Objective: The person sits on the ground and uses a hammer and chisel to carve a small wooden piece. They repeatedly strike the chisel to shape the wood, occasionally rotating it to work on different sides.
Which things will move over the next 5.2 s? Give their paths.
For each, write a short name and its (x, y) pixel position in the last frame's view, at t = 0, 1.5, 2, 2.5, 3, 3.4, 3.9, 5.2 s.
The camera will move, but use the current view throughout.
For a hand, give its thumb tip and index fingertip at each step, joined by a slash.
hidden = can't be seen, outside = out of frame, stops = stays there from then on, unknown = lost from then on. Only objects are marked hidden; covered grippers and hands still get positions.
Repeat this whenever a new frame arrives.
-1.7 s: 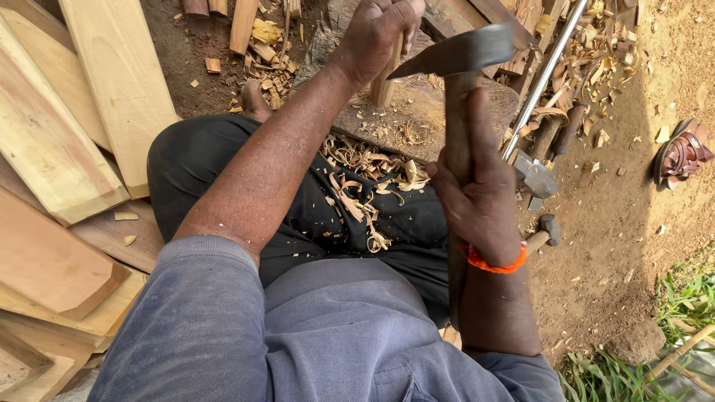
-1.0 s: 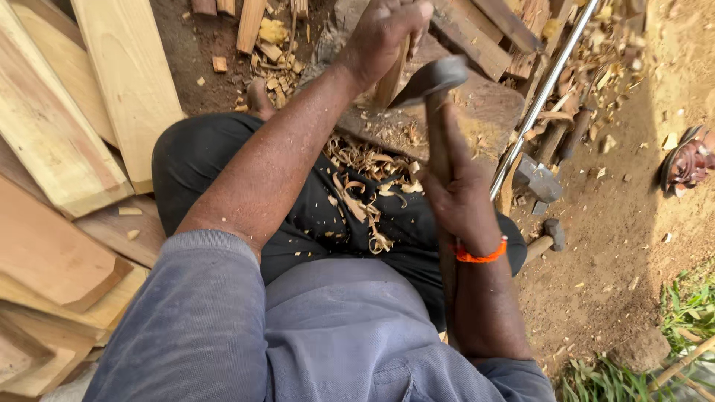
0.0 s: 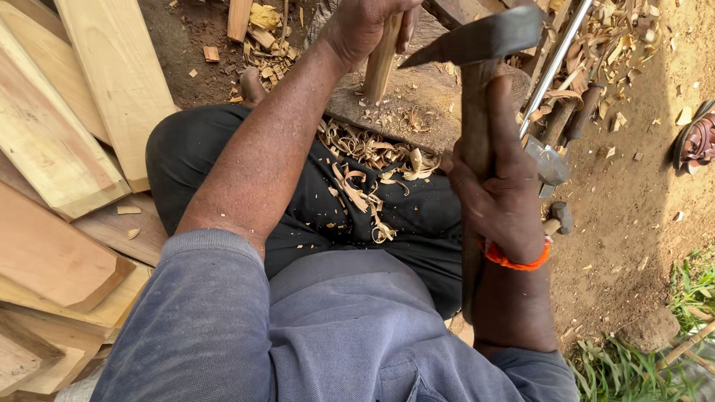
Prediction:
adze hammer with long wooden handle: (476, 117) (441, 126) (417, 131) (492, 115) (465, 120) (486, 116) (443, 146) (495, 164)
small pale carved wooden peg: (382, 58) (377, 50) (377, 50) (382, 54) (381, 47) (386, 54) (384, 41) (394, 14)
left hand: outside/(411, 22) outside/(396, 11) outside/(398, 8) outside/(401, 25) outside/(396, 12) (426, 4)/(413, 32) outside/(405, 6) outside
right hand: (454, 169)/(499, 88) (421, 166)/(452, 91) (416, 164)/(435, 94) (456, 171)/(518, 95) (444, 168)/(483, 90) (456, 169)/(512, 92) (432, 170)/(456, 103) (471, 182)/(531, 122)

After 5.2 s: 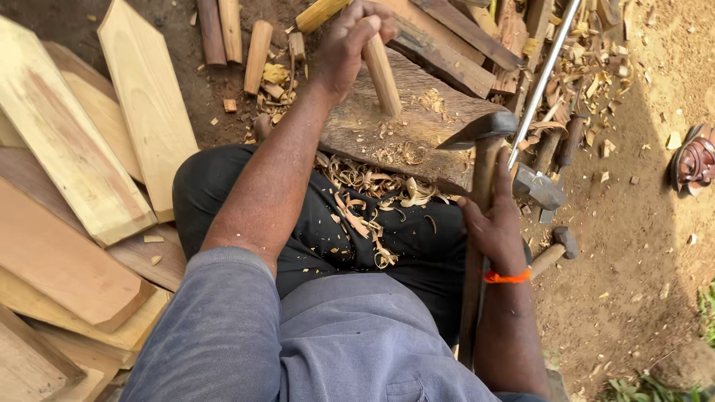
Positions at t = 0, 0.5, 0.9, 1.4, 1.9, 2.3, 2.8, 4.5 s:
adze hammer with long wooden handle: (484, 184) (495, 195) (493, 194) (493, 199) (485, 195) (488, 192) stops
small pale carved wooden peg: (380, 69) (381, 112) (382, 139) (377, 192) (367, 174) (361, 165) (324, 144) hidden
left hand: (374, 19)/(385, 16) (369, 137)/(360, 116) (373, 165)/(357, 152) (371, 212)/(373, 183) (346, 175)/(386, 165) (362, 174)/(359, 145) (315, 135)/(326, 121) unknown
right hand: (464, 203)/(509, 145) (485, 216)/(486, 160) (480, 214)/(489, 155) (480, 213)/(491, 156) (472, 207)/(475, 154) (472, 207)/(475, 156) stops

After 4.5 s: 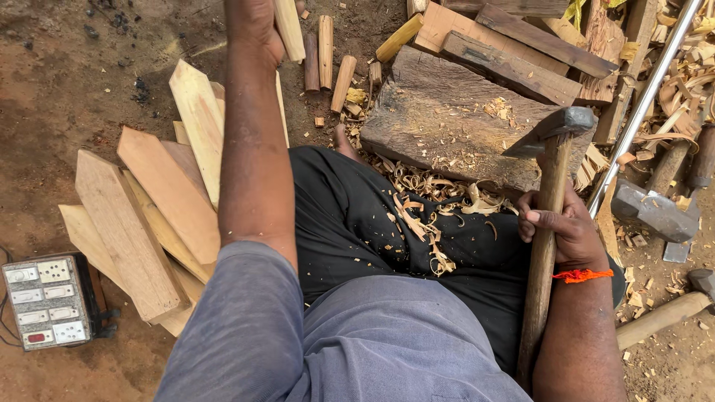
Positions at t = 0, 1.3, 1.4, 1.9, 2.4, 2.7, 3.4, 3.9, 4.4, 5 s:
adze hammer with long wooden handle: (552, 195) (545, 195) (546, 195) (545, 192) (561, 179) (575, 173) (549, 155) (469, 105) (440, 80) (491, 37)
small pale carved wooden peg: hidden (319, 53) (320, 53) (342, 77) (495, 85) (509, 103) (499, 94) (384, 73) stops
right hand: (529, 218)/(538, 159) (523, 226)/(526, 160) (523, 225)/(527, 158) (522, 216)/(533, 160) (536, 221)/(583, 161) (554, 222)/(600, 156) (526, 201)/(562, 141) (465, 164)/(482, 93) (437, 136)/(444, 60) (458, 119)/(494, 32)

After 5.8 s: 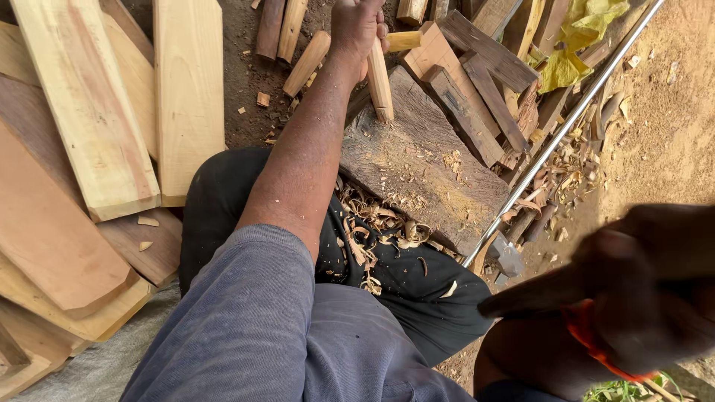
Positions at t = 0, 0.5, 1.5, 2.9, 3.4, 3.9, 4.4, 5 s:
adze hammer with long wooden handle: (665, 248) (588, 151) (452, 158) (468, 175) (508, 156) (672, 211) (643, 293) (695, 250)
small pale carved wooden peg: (378, 73) (375, 70) (428, 78) (392, 79) (391, 79) (393, 72) stops
left hand: outside/(377, 11) outside/(374, 9) (457, 58)/(451, 45) (396, 5)/(386, 14) (401, 11)/(392, 15) (403, 11)/(393, 10) (401, 8)/(392, 11) (402, 1)/(390, 15)
right hand: (558, 232)/(641, 200) (510, 208)/(603, 151) (430, 206)/(465, 154) (449, 219)/(487, 160) (474, 198)/(559, 125) (544, 210)/(593, 172) (567, 226)/(654, 194) (566, 228)/(666, 181)

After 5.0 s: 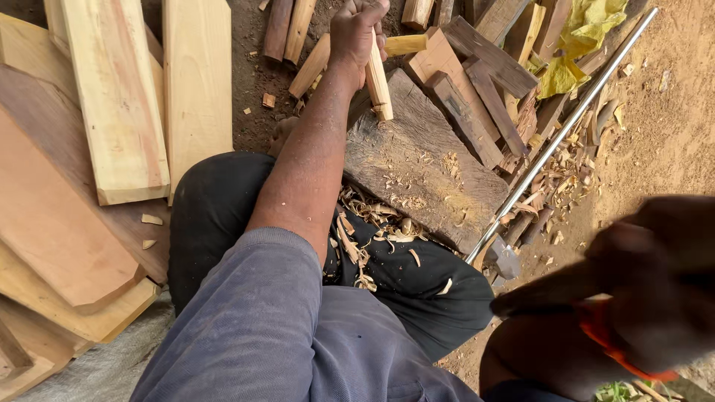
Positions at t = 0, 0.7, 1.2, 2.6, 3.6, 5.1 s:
adze hammer with long wooden handle: (659, 251) (633, 300) (450, 140) (457, 136) (635, 193) (632, 182)
small pale carved wooden peg: (375, 70) (371, 67) (375, 64) (372, 70) (364, 68) (361, 67)
left hand: (388, 5)/(375, 18) (376, 2)/(365, 12) outside/(375, 10) outside/(365, 6) (374, 12)/(366, 14) (371, 5)/(362, 11)
right hand: (541, 230)/(633, 186) (529, 217)/(622, 172) (433, 196)/(471, 125) (443, 197)/(488, 127) (498, 202)/(572, 144) (524, 217)/(625, 155)

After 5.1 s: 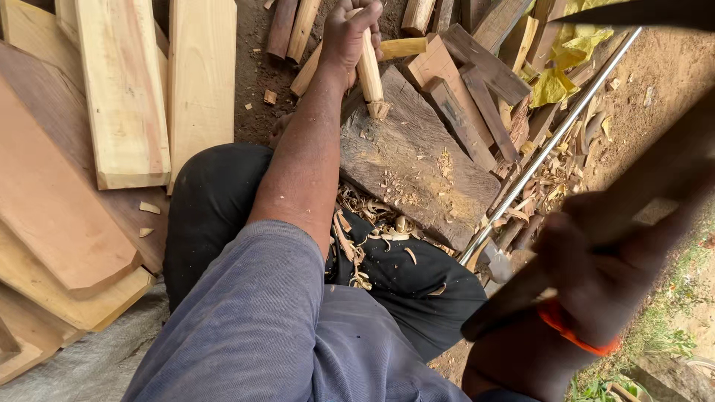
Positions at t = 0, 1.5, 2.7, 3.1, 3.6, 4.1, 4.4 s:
adze hammer with long wooden handle: (626, 190) (498, 140) (671, 255) (610, 137) (527, 121) (427, 133) (578, 130)
left hand: (382, 7)/(373, 12) (380, 6)/(369, 2) (373, 8)/(365, 6) (360, 19)/(357, 15) (371, 5)/(361, 1) (377, 19)/(373, 16) (379, 5)/(370, 8)
right hand: (520, 219)/(620, 164) (474, 180)/(508, 138) (502, 210)/(594, 157) (502, 212)/(596, 163) (479, 193)/(553, 134) (413, 188)/(441, 126) (491, 207)/(570, 141)

